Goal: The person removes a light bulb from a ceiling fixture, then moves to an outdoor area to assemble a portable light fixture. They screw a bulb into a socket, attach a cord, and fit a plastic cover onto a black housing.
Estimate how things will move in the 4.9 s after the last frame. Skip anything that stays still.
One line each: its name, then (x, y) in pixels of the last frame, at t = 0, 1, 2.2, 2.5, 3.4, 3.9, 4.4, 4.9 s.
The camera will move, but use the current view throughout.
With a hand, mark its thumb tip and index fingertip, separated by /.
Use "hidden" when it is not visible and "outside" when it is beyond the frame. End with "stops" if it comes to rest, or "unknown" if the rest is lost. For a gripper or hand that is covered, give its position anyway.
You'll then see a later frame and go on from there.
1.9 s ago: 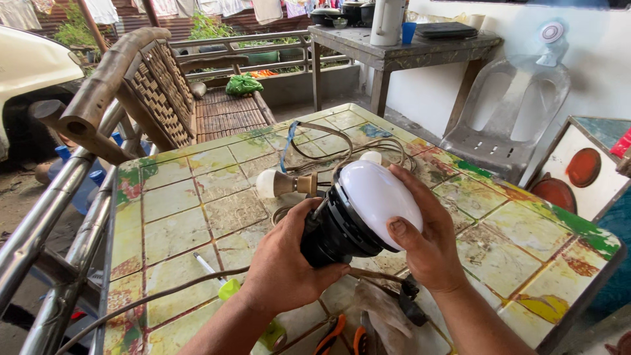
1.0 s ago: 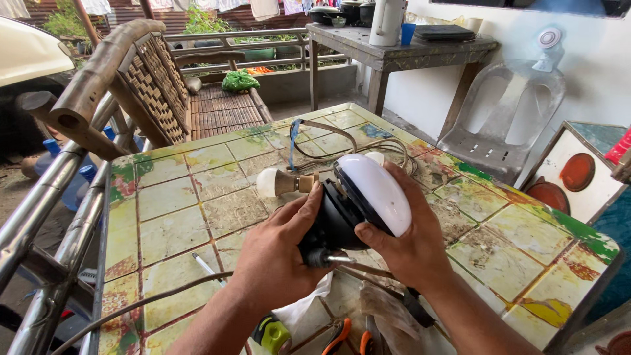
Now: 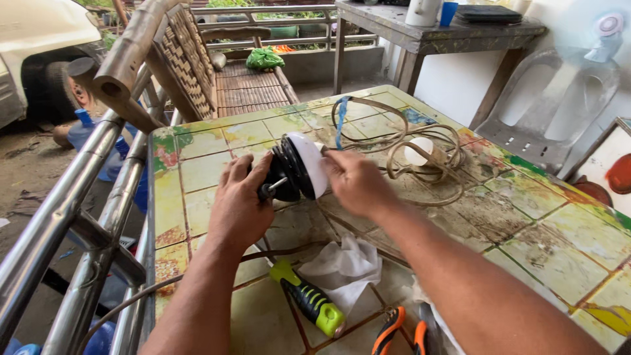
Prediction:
black lamp with white dome cover: (293, 170) (283, 162) (301, 163) (289, 175) stops
beige and white light bulb: (323, 151) (337, 143) (513, 168) (500, 159) (469, 204) (453, 209) (457, 205) (469, 211)
beige bulb socket with cord: (356, 165) (359, 162) (456, 193) (456, 190) (403, 208) (385, 201) (396, 201) (392, 205)
black-handled metal-tipped tool: (268, 188) (265, 180) (289, 181) (419, 215) (378, 230) (363, 213) (372, 213) (360, 219)
left hand: (265, 196)/(268, 153) (273, 179)/(256, 152) (291, 174)/(288, 153) (441, 230)/(416, 163) (402, 237)/(395, 177) (375, 224)/(375, 173) (393, 223)/(385, 178) (390, 230)/(383, 183)
right hand: (327, 163)/(335, 149) (356, 169)/(365, 157) (476, 172)/(454, 172) (480, 162)/(447, 161) (461, 177)/(436, 187) (462, 173)/(432, 197) (468, 177)/(440, 201) (488, 187)/(437, 193)

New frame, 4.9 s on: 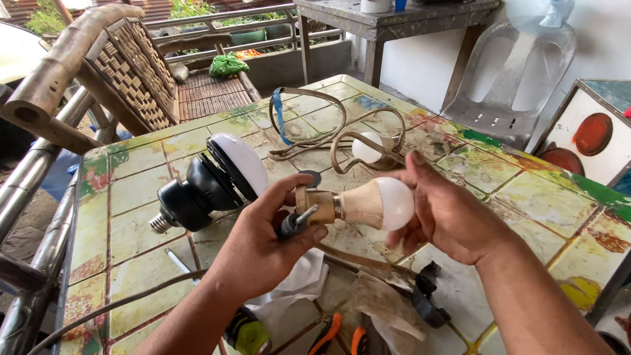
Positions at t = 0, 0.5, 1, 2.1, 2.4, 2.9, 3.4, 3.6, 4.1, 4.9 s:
beige and white light bulb: (378, 204) hidden (377, 255) (366, 221) (371, 235) (368, 228) (378, 224) (378, 228) (375, 252) (375, 252)
beige bulb socket with cord: (314, 205) (314, 194) (314, 196) (310, 193) (312, 198) (312, 195) (310, 193) (317, 193) (331, 190) (335, 189)
black-handled metal-tipped tool: (292, 224) (291, 212) (291, 208) (290, 209) (292, 213) (295, 211) (290, 208) (298, 210) (310, 202) (312, 200)
left hand: (325, 232)/(316, 181) (320, 221)/(305, 172) (319, 218)/(306, 169) (317, 216)/(302, 168) (320, 220)/(304, 169) (319, 219)/(303, 171) (318, 215)/(299, 164) (327, 221)/(305, 170) (348, 219)/(315, 178) (348, 202)/(316, 191)
right hand: (421, 170)/(377, 183) (427, 156)/(370, 179) (407, 158)/(369, 187) (397, 179)/(385, 165) (389, 165)/(361, 187) (392, 194)/(374, 175) (386, 214)/(384, 185) (383, 213)/(381, 189) (373, 201)/(376, 175) (357, 222)/(351, 177)

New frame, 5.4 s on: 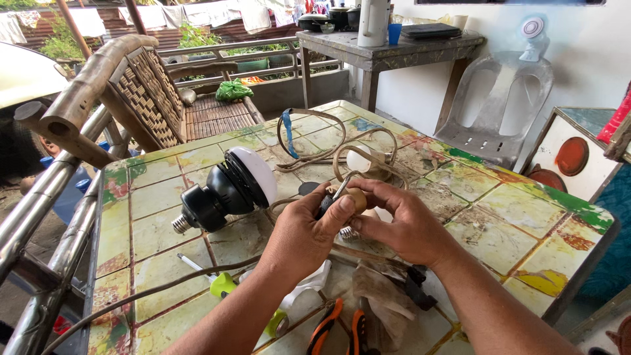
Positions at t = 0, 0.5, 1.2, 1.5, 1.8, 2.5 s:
beige bulb socket with cord: (352, 200) (360, 194) (364, 190) stops
black-handled metal-tipped tool: (328, 202) (322, 203) (332, 207) (340, 206) stops
left hand: (352, 198)/(329, 186) (323, 214)/(321, 178) (327, 219)/(331, 197) (329, 226)/(335, 205) stops
right hand: (355, 222)/(350, 185) (377, 202)/(359, 178) (383, 192)/(361, 173) stops

